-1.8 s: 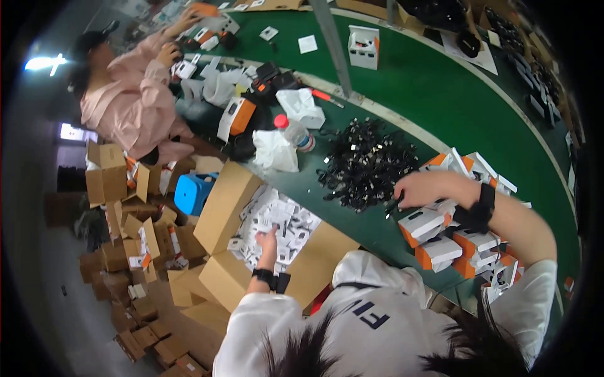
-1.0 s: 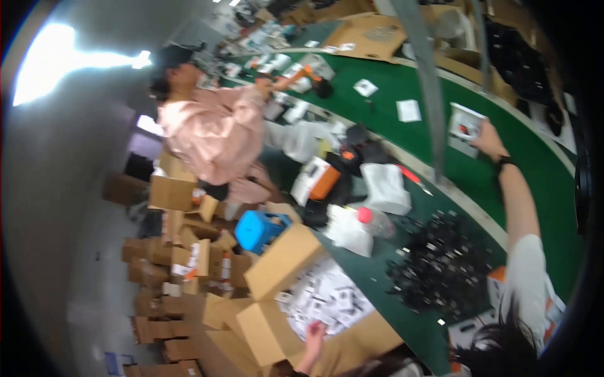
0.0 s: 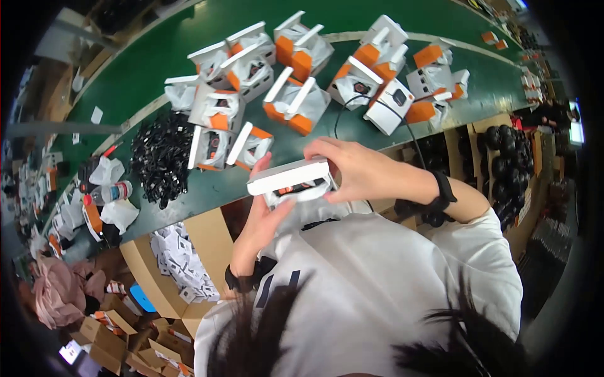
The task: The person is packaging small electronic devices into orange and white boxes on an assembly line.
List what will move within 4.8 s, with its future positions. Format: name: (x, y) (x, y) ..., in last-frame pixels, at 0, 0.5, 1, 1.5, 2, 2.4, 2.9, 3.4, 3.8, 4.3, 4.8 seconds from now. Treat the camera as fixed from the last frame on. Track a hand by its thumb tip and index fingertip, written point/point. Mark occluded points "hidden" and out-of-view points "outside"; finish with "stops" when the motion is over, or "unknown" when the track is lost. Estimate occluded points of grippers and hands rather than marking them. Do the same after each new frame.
orange and white box: (293, 181) (316, 140) (311, 106) (310, 134) (310, 134) (310, 134) (310, 134) (310, 134) (304, 127) (307, 130) (312, 132)
coiled black cable: hidden hidden hidden hidden hidden hidden (178, 196) (325, 142) (301, 132) hidden hidden
left hand: (294, 199)/(265, 156) (291, 153)/(285, 133) (312, 98)/(309, 85) (253, 173)/(252, 161) (193, 186)/(172, 180) (200, 188)/(192, 186) (184, 194)/(182, 194) (310, 162)/(303, 150) (297, 151)/(293, 146) (300, 146)/(297, 137) (301, 140)/(288, 128)
right hand: (328, 196)/(310, 161) (323, 155)/(317, 134) (311, 147)/(308, 117) (338, 169)/(321, 147) (216, 127)/(209, 119) (262, 215)/(253, 204) (281, 205)/(275, 196) (321, 147)/(316, 145) (317, 134)/(314, 125) (311, 141)/(303, 133) (328, 141)/(325, 136)

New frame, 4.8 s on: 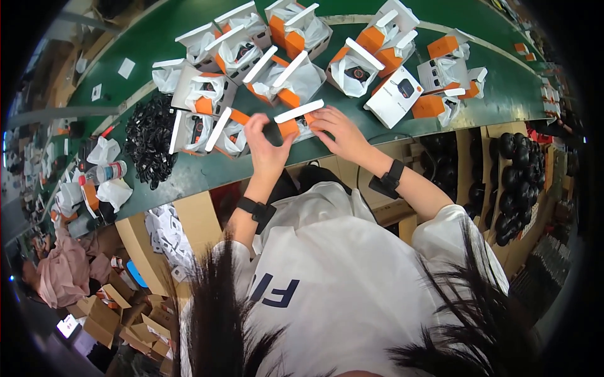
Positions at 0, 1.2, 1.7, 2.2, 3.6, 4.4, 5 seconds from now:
orange and white box: (300, 123) (300, 127) (369, 51) outside outside stops
orange and white box: (355, 68) (355, 68) (355, 68) (355, 68) (355, 68) (355, 65) (357, 55)
coiled black cable: hidden hidden hidden hidden (159, 188) (364, 87) (358, 69)
left hand: (289, 131)/(274, 118) (296, 148)/(300, 139) (294, 152)/(292, 139) (354, 148)/(350, 136) (169, 201)/(167, 201) (349, 81)/(341, 72) (351, 79)/(352, 72)
right hand: (320, 132)/(316, 127) (319, 141)/(312, 127) (408, 53)/(398, 12) outside (306, 161)/(291, 142) (369, 100)/(368, 89) (364, 76)/(365, 70)

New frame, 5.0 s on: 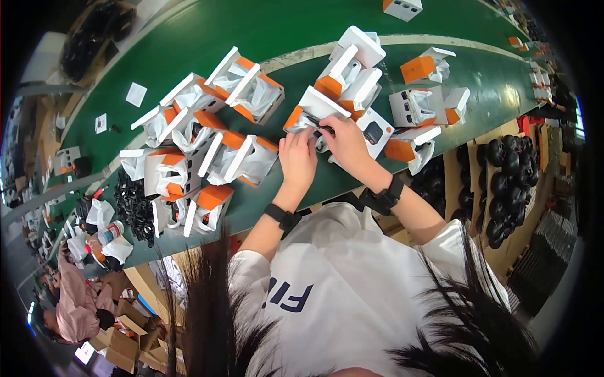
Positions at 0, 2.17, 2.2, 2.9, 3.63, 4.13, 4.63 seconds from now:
orange and white box: (313, 115) (309, 134) (309, 133) (306, 131) (303, 131) (404, 12) (376, 3)
left hand: (312, 138)/(311, 130) (308, 153)/(312, 134) (311, 160)/(315, 142) (301, 150)/(303, 132) (297, 157)/(300, 144) (347, 183)/(354, 169) (317, 169)/(317, 158)
right hand: (325, 133)/(326, 126) (328, 134)/(323, 128) (327, 133)/(322, 126) (321, 149)/(319, 140) (315, 153)/(307, 129) (433, 30)/outside (392, 3)/outside

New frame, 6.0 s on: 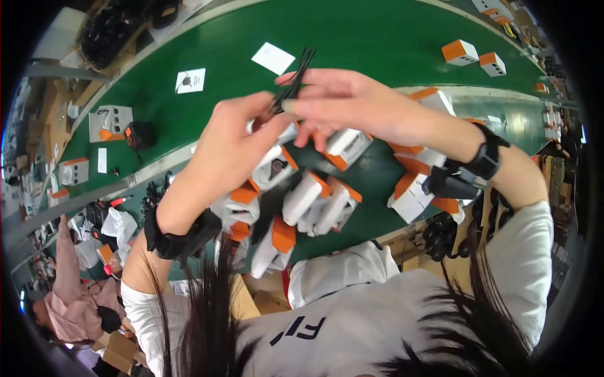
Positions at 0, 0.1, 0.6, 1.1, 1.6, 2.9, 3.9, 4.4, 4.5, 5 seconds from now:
orange and white box: (345, 146) (345, 146) (336, 142) (334, 144) (332, 143) (328, 151) (342, 144) (331, 150) (333, 149) (331, 146)
coiled black cable: (294, 81) (337, 74) (333, 136) (334, 137) hidden hidden hidden hidden hidden hidden
left hand: (286, 111)/(274, 116) (328, 118)/(311, 111) (318, 130)/(319, 122) (319, 133)/(322, 122) (323, 148)/(319, 127) (322, 174)/(311, 167) (334, 162)/(323, 150) (316, 157)/(304, 151) (320, 167)/(313, 154) (320, 168)/(314, 157)
right hand: (310, 104)/(289, 85) (328, 94)/(308, 90) (353, 143)/(349, 137) (336, 145)/(330, 140) (337, 155)/(332, 148) (355, 155)/(347, 152) (363, 142)/(348, 120) (359, 159)/(348, 153) (360, 157)/(347, 150) (351, 133)/(340, 121)

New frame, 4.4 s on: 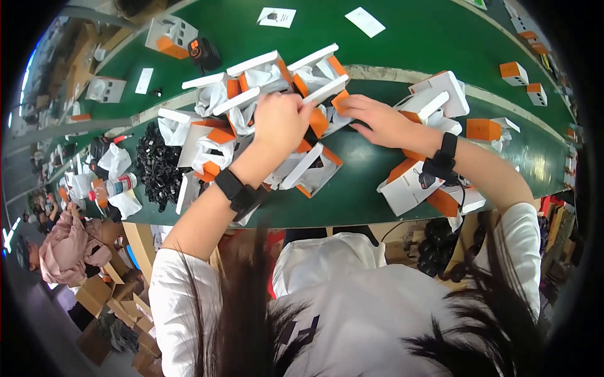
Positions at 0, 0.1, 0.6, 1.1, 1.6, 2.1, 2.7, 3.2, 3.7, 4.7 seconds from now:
orange and white box: (328, 108) (334, 109) (337, 107) (339, 114) (339, 108) (329, 106) (314, 109) (284, 113) (298, 113) (328, 114)
black and orange speaker: (204, 54) (204, 54) (204, 54) (204, 54) (204, 54) (204, 54) (259, 41) (93, 183) (94, 202) hidden
left hand: (311, 110)/(301, 103) (313, 121)/(310, 109) (315, 126)/(312, 115) (319, 127)/(316, 116) (321, 126)/(321, 116) (293, 60)/(286, 54) (277, 37)/(259, 25) (92, 185)/(84, 181) (98, 197)/(88, 206) (213, 145)/(212, 131)
right hand: (358, 126)/(346, 115) (359, 123)/(346, 113) (350, 92)/(342, 80) (352, 117)/(350, 108) (346, 120)/(340, 112) (348, 126)/(343, 116) (358, 134)/(340, 125) (347, 116)/(338, 110) (349, 117)/(336, 102) (319, 129)/(312, 117)

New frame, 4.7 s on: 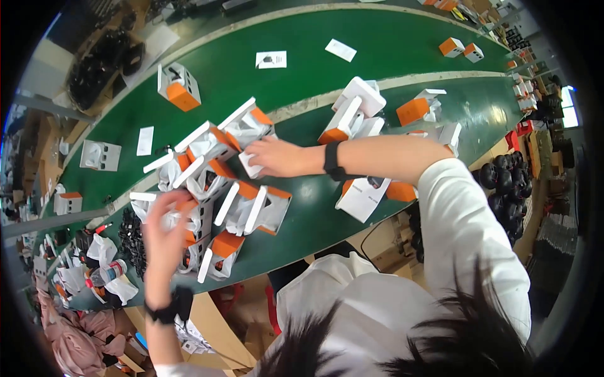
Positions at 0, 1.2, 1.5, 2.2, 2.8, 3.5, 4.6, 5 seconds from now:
orange and white box: (257, 160) (262, 163) (329, 61) (392, 38) (399, 36) stops
white paper leaflet: (341, 50) (341, 50) (341, 50) (341, 50) (337, 38) (298, 19) hidden hidden
white leaflet with product picture: (271, 59) (271, 59) (271, 59) (271, 59) (271, 59) (300, 40) hidden hidden
white paper leaflet: (145, 140) (145, 140) (145, 140) (145, 140) (145, 140) (145, 140) (198, 110) (205, 101)
left hand: (176, 217)/(172, 207) (244, 165)/(237, 152) (183, 173)/(176, 157) (168, 227)/(162, 213) (177, 185)/(176, 174) (197, 173)/(188, 158) (155, 352)/(158, 349) (161, 347)/(163, 344)
right hand: (262, 176)/(252, 168) (275, 168)/(247, 162) (318, 89)/(276, 52) (385, 42)/(385, 27) (343, 48)/(344, 45) (308, 38)/(301, 32) (208, 120)/(193, 94) (202, 107)/(200, 100)

